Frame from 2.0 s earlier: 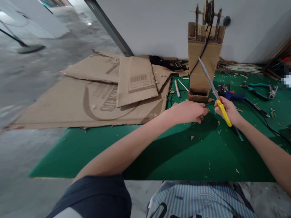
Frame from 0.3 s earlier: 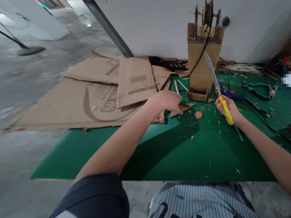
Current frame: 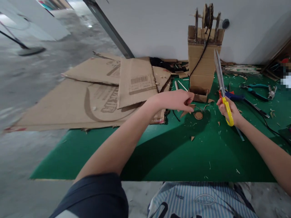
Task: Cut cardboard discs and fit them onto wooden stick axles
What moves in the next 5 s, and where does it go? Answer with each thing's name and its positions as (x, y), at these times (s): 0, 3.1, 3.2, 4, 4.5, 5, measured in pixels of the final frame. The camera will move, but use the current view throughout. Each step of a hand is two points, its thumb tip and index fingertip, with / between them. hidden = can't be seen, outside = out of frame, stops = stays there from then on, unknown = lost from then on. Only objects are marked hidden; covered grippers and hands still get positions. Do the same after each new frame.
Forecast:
yellow-handled scissors: hidden (225, 96) (224, 96) (217, 99) hidden hidden
small brown cardboard piece: (187, 110) (197, 74) (197, 69) (200, 72) stops
left hand: (193, 111)/(185, 105) (198, 70)/(189, 73) (199, 69)/(189, 71) (202, 73)/(193, 80) (202, 74)/(192, 83) (203, 75)/(191, 80)

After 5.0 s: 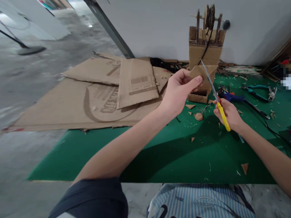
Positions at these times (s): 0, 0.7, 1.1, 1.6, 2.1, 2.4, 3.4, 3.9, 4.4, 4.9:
small brown cardboard piece: (202, 74) (200, 74) (195, 70) (192, 69) (197, 76) (199, 78) (196, 73) (198, 75) (200, 77) (200, 78)
left hand: (204, 76)/(191, 81) (203, 78)/(190, 84) (201, 74)/(191, 71) (197, 73)/(190, 73) (207, 77)/(196, 84) (207, 80)/(197, 88) (201, 76)/(192, 81) (205, 77)/(195, 83) (204, 79)/(194, 85) (202, 81)/(193, 86)

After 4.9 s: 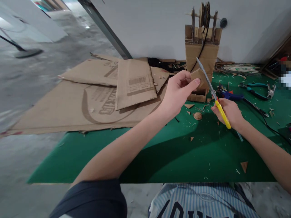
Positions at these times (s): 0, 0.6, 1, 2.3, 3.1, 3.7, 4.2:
left hand: (200, 80)/(191, 86) (197, 76)/(193, 76) (198, 79)/(196, 77) (196, 78)/(195, 80) (196, 81)/(196, 79) (197, 81)/(199, 79) (195, 78)/(194, 78)

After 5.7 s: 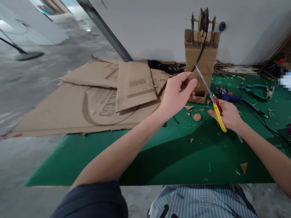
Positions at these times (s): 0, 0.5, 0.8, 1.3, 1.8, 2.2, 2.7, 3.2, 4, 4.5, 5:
left hand: (200, 79)/(197, 85) (198, 81)/(196, 82) (197, 78)/(192, 82) (200, 80)/(195, 86) (203, 82)/(194, 90) (204, 83)/(195, 91) (200, 76)/(195, 82) (203, 81)/(195, 86) (199, 78)/(192, 86) (205, 83)/(195, 89) (203, 81)/(194, 87)

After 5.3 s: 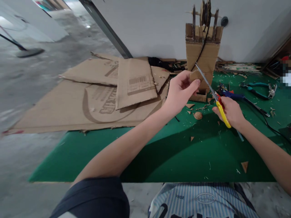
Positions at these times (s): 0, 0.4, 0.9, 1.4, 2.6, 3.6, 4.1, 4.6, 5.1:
small brown cardboard piece: (196, 78) (198, 76) (193, 70) (200, 79) (197, 80) (195, 82) (200, 84) (198, 84) (198, 79)
left hand: (204, 79)/(195, 85) (207, 80)/(197, 86) (199, 73)/(191, 79) (207, 82)/(197, 88) (207, 83)/(194, 92) (209, 81)/(196, 94) (209, 87)/(196, 96) (202, 88)/(192, 95) (203, 77)/(193, 90)
right hand: (210, 107)/(218, 108) (210, 105)/(219, 110) (211, 106)/(213, 102) (208, 108)/(215, 105) (206, 110)/(216, 105) (206, 111)/(216, 106) (208, 113)/(215, 106) (206, 112)/(216, 105) (207, 108)/(217, 104)

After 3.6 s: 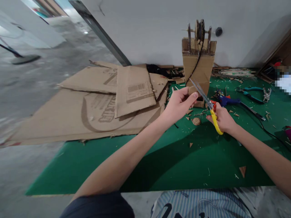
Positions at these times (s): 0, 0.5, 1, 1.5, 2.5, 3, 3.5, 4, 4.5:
left hand: (205, 92)/(194, 103) (206, 96)/(194, 105) (200, 97)/(190, 103) (200, 87)/(192, 99) (202, 90)/(189, 99) (200, 95)/(191, 102) (200, 91)/(188, 99) (199, 94)/(191, 102) (206, 93)/(190, 102)

